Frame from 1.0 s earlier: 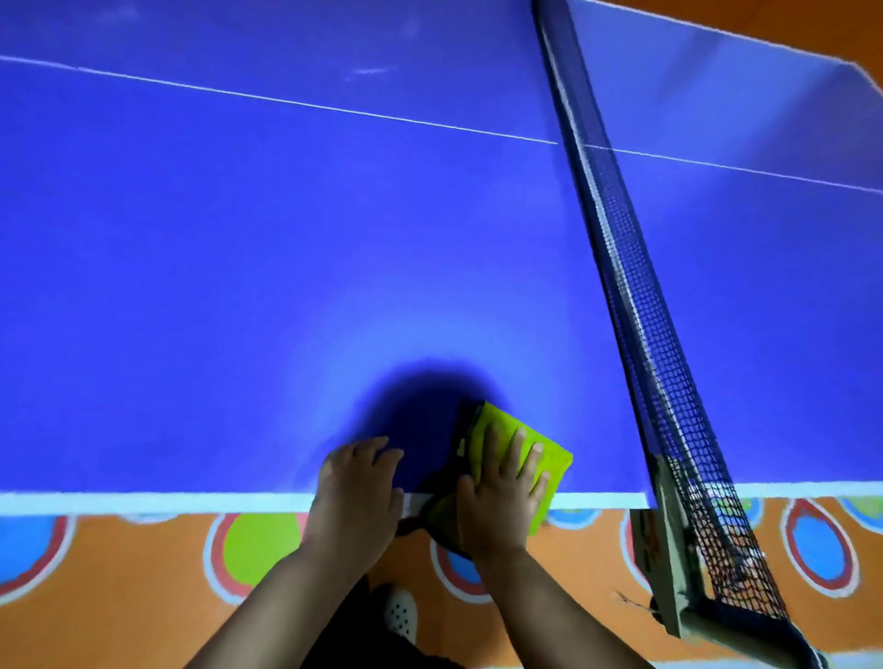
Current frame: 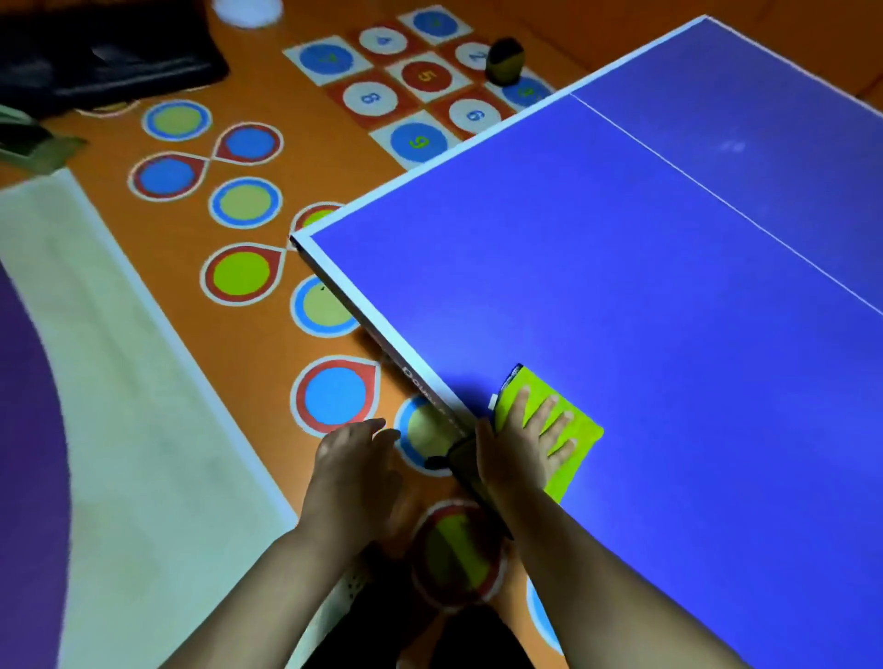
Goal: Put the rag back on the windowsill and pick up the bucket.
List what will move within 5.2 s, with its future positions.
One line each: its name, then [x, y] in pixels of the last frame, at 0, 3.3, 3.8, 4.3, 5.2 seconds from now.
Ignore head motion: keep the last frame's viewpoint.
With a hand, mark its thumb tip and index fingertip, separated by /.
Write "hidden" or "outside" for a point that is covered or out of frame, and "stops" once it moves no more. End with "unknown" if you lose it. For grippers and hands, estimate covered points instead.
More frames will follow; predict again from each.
green cleaning rag with dark trim: [535, 436] outside outside outside outside
left hand: [391, 472]/[389, 457] outside unknown
right hand: [483, 420]/[527, 386] outside unknown

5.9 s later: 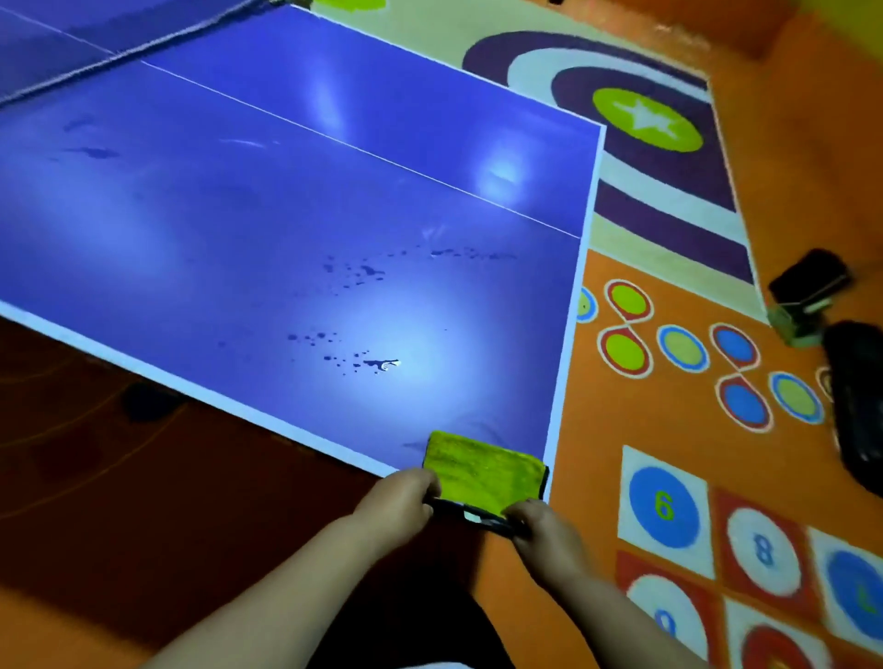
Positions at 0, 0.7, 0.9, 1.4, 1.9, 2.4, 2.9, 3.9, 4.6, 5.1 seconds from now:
green cleaning rag with dark trim: [483, 477] [506, 489] [503, 489] [505, 486] [531, 370] [552, 275] [548, 236] [453, 422] [447, 335] [490, 262]
left hand: [425, 502]/[435, 489] [432, 521]/[448, 502] [416, 494]/[429, 481] [414, 428]/[426, 424] [466, 322]/[469, 285] [475, 322]/[476, 265] [467, 323]/[476, 267] [407, 333]/[420, 286] [393, 273]/[385, 229] [404, 263]/[397, 218]
right hand: [510, 524]/[497, 512] [511, 547]/[508, 524] [506, 495]/[538, 487] [492, 437]/[548, 476] [511, 336]/[563, 349] [531, 250]/[574, 257] [523, 231]/[541, 215] [416, 418]/[459, 387] [427, 302]/[480, 315] [469, 239]/[512, 243]

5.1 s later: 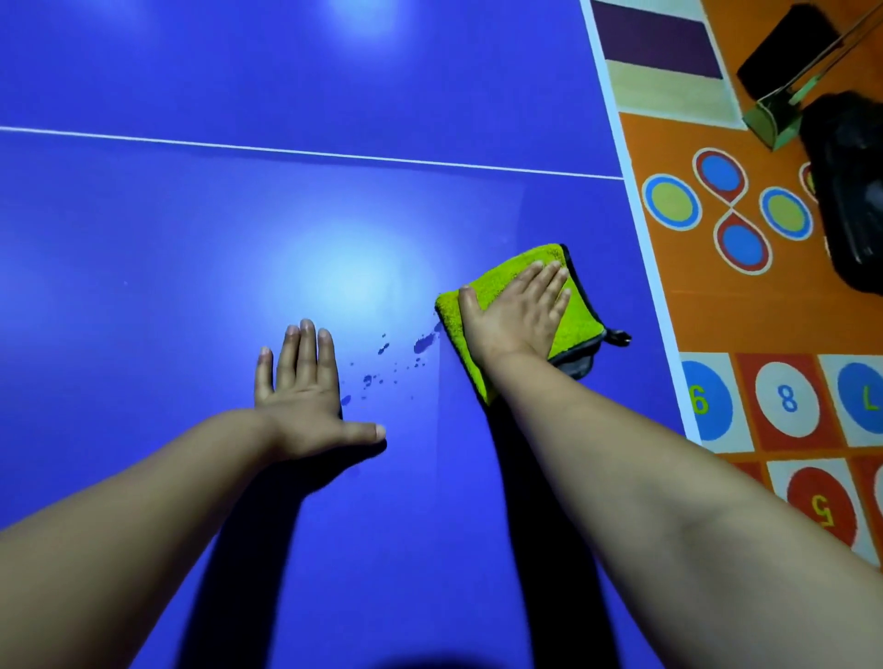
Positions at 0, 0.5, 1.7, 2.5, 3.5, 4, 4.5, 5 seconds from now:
green cleaning rag with dark trim: [520, 320] [496, 208] outside [442, 635] [426, 179] [400, 300] [435, 617] outside
left hand: [387, 432]/[322, 327] [384, 421]/[323, 320] [322, 546]/[270, 461] [243, 522]/[192, 419] [242, 422]/[204, 331] [240, 423]/[211, 338] [206, 444]/[169, 367] [61, 580]/[35, 483]
right hand: [468, 289]/[545, 265] [453, 199]/[492, 153] outside/[473, 584] [377, 582]/[481, 556] [380, 175]/[410, 129] [362, 331]/[350, 262] [387, 646]/[389, 539] outside

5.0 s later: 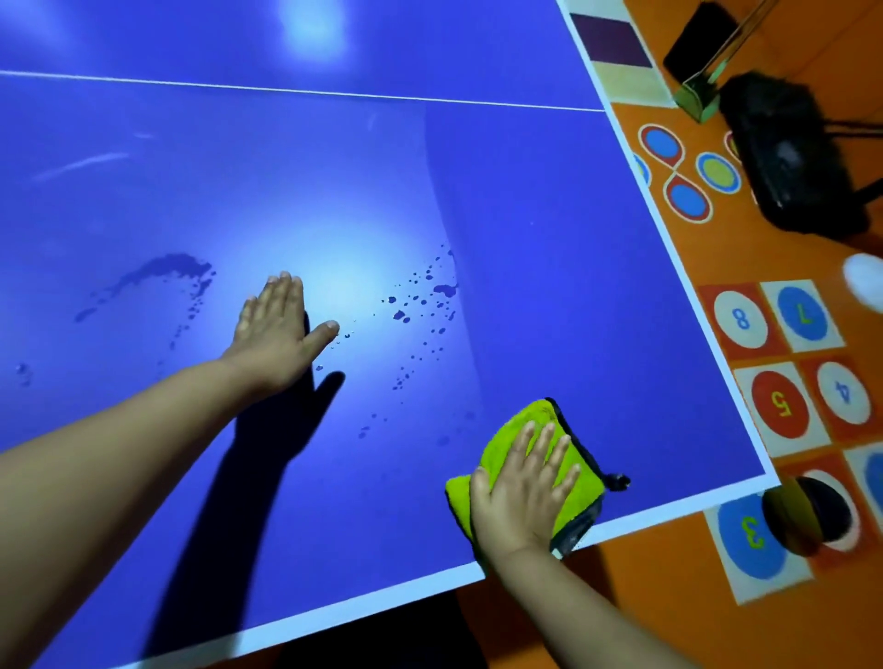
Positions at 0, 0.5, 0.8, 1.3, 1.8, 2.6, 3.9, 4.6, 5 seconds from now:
green cleaning rag with dark trim: [528, 483] [481, 288] [465, 197] [425, 109] [426, 193] [467, 502] [385, 113] [375, 256] [396, 424]
left hand: [330, 321]/[294, 275] [367, 283]/[334, 220] [368, 281]/[336, 210] [357, 297]/[337, 208] [360, 299]/[338, 209] [294, 357]/[270, 288] [313, 274]/[289, 190] [317, 284]/[290, 199] [267, 322]/[242, 251]
right hand: [475, 477]/[522, 443] [443, 260]/[499, 243] [429, 175]/[479, 159] [391, 113]/[402, 74] [408, 213]/[385, 173] [414, 524]/[450, 455] [346, 114]/[363, 76] [361, 280]/[335, 235] [371, 453]/[358, 380]

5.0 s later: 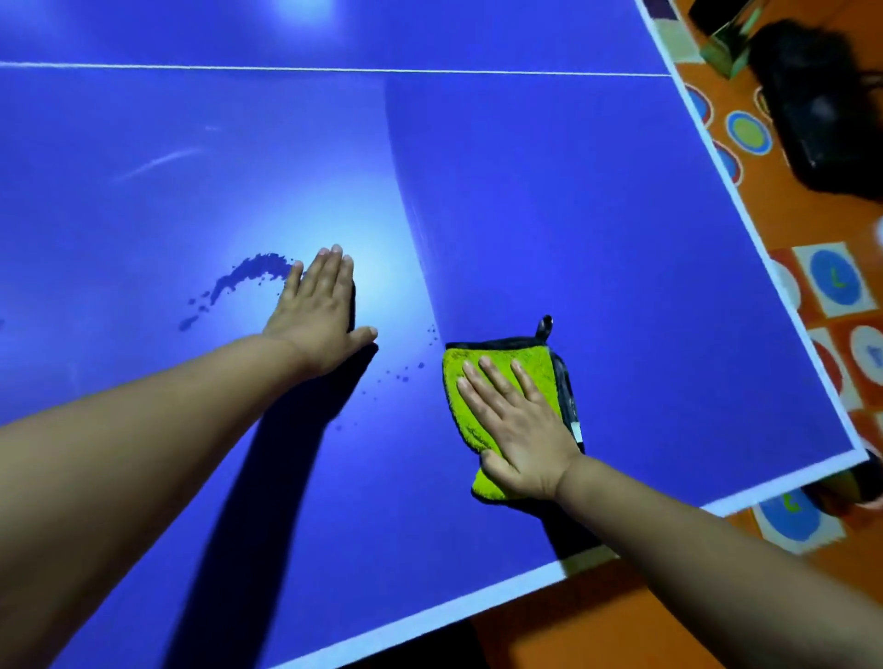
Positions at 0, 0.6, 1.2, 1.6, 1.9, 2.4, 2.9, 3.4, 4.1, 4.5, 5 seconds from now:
green cleaning rag with dark trim: [508, 421] [466, 432] [424, 193] [390, 97] [371, 105] [389, 294] [408, 528] [348, 395] [323, 131] [280, 81] [259, 231]
left hand: [373, 323]/[343, 251] [280, 309]/[238, 237] [292, 238]/[251, 182] [289, 234]/[250, 177] [290, 234]/[251, 177] [291, 250]/[245, 187] [210, 358]/[174, 285] [176, 304]/[134, 231] [160, 264]/[135, 199] [153, 252]/[137, 197] [172, 270]/[150, 211]
right hand: [485, 451]/[463, 378] [419, 405]/[491, 383] [386, 168]/[446, 152] [348, 91]/[378, 51] [344, 123]/[329, 80] [372, 326]/[343, 267] [362, 561]/[371, 466] [301, 367]/[372, 335] [278, 108]/[332, 83] [232, 93]/[243, 46] [234, 263]/[213, 206]

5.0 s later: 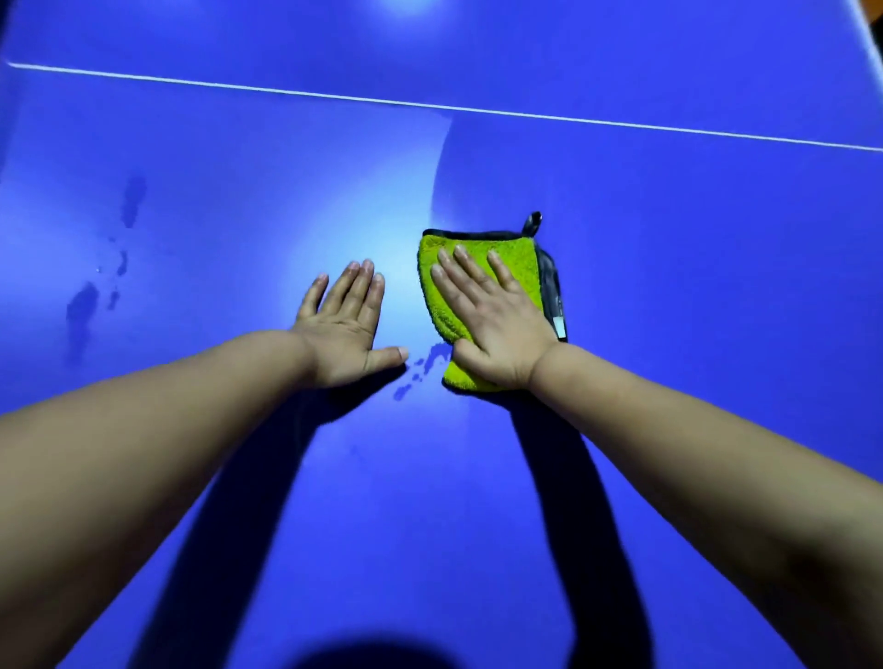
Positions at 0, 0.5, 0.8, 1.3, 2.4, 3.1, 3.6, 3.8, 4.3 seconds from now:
green cleaning rag with dark trim: [487, 309] [484, 595] outside [429, 488] [407, 121] [361, 473] outside [291, 608] [324, 286]
left hand: [412, 350]/[381, 271] [335, 456]/[311, 371] [255, 479]/[233, 388] [272, 398]/[249, 309] [291, 349]/[280, 230] [224, 389]/[172, 286] [35, 527]/[28, 522] [21, 487]/[18, 492] [36, 279]/outside
right hand: [460, 342]/[438, 272] [441, 627]/[442, 519] outside/[443, 631] [381, 442]/[462, 413] [364, 142]/[366, 87] [325, 514]/[312, 420] outside/[308, 628] [217, 596]/[318, 525] [274, 255]/[342, 218]

